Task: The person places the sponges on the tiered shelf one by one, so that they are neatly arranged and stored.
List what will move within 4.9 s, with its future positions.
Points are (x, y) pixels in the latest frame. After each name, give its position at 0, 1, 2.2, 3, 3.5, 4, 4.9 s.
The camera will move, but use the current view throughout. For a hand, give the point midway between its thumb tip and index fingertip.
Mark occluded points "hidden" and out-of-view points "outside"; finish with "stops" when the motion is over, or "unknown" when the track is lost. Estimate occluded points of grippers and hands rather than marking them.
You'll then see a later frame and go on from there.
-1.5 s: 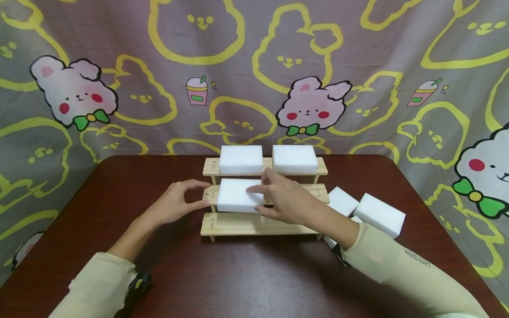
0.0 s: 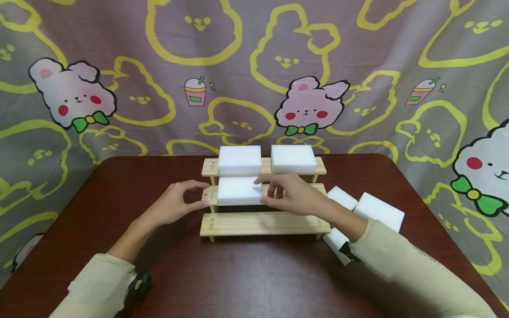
white rectangular sponge: (340, 201) (340, 201) (337, 206) (337, 205) (341, 196) (348, 184) (362, 171)
right hand: (258, 194) (342, 194) (342, 200) (340, 200) (344, 197) (354, 183) (370, 169)

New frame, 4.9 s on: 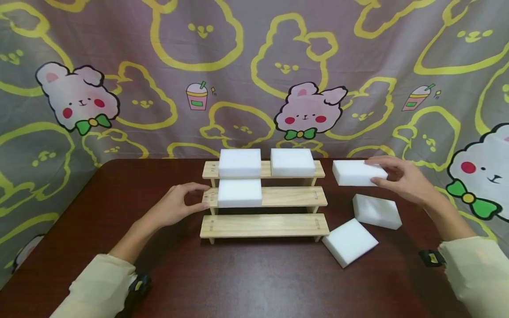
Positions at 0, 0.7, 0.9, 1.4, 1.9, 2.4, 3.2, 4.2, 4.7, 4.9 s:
white rectangular sponge: (360, 173) (360, 172) (358, 174) (345, 183) (328, 193) (316, 198) (299, 197) (297, 198) (296, 195) (295, 194)
right hand: (368, 172) (372, 173) (372, 175) (358, 185) (341, 195) (328, 199) (309, 201) (310, 202) (309, 199) (308, 198)

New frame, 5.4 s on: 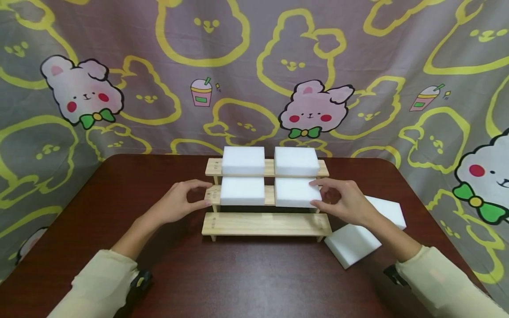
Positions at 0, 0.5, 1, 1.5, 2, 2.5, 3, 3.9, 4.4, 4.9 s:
white rectangular sponge: (353, 244) (353, 244) (353, 244) (353, 243) (354, 231) (350, 223) (350, 223) (354, 215) (359, 212) (360, 213)
right hand: (311, 196) (321, 194) (347, 202) (348, 229) (351, 220) (351, 219) (352, 228) (360, 220) (364, 215) (366, 215)

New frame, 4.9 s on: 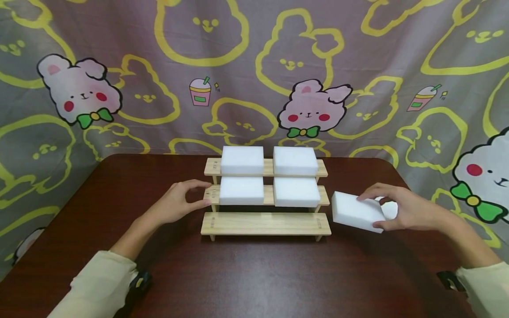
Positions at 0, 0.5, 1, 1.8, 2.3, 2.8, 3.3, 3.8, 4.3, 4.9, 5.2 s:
white rectangular sponge: (359, 212) (356, 222) (354, 227) (344, 236) (332, 233) (320, 230) (308, 232) (298, 230) (289, 231) (275, 231) (266, 233)
right hand: (364, 215) (362, 225) (360, 230) (352, 237) (340, 236) (326, 232) (317, 234) (308, 233) (300, 234) (286, 237) (278, 238)

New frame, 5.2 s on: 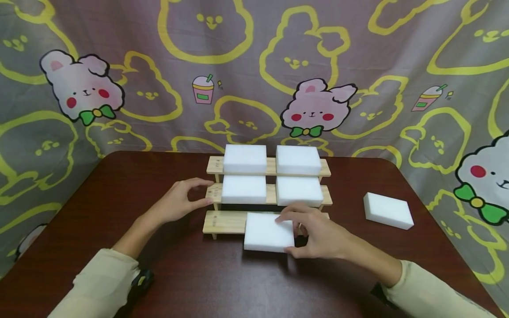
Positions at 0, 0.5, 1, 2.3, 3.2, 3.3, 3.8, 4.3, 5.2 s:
white rectangular sponge: (269, 232) (260, 234) (256, 229) (254, 226) (243, 219) stops
right hand: (281, 238) (271, 240) (268, 235) (271, 232) (259, 226) (259, 226) (263, 226) (311, 225) (375, 199)

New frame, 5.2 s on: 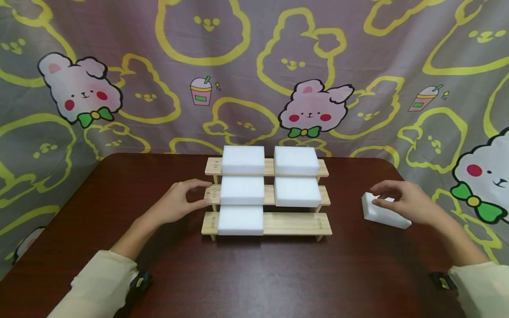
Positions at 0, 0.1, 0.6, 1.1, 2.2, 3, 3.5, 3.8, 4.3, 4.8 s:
white rectangular sponge: (387, 210) (387, 210) (385, 212) (374, 212) (362, 206) (363, 207) (361, 218) (358, 222) (348, 227) (336, 228)
right hand: (373, 199) (377, 200) (383, 207) (377, 213) (372, 209) (375, 209) (373, 218) (369, 221) (360, 226) (347, 228)

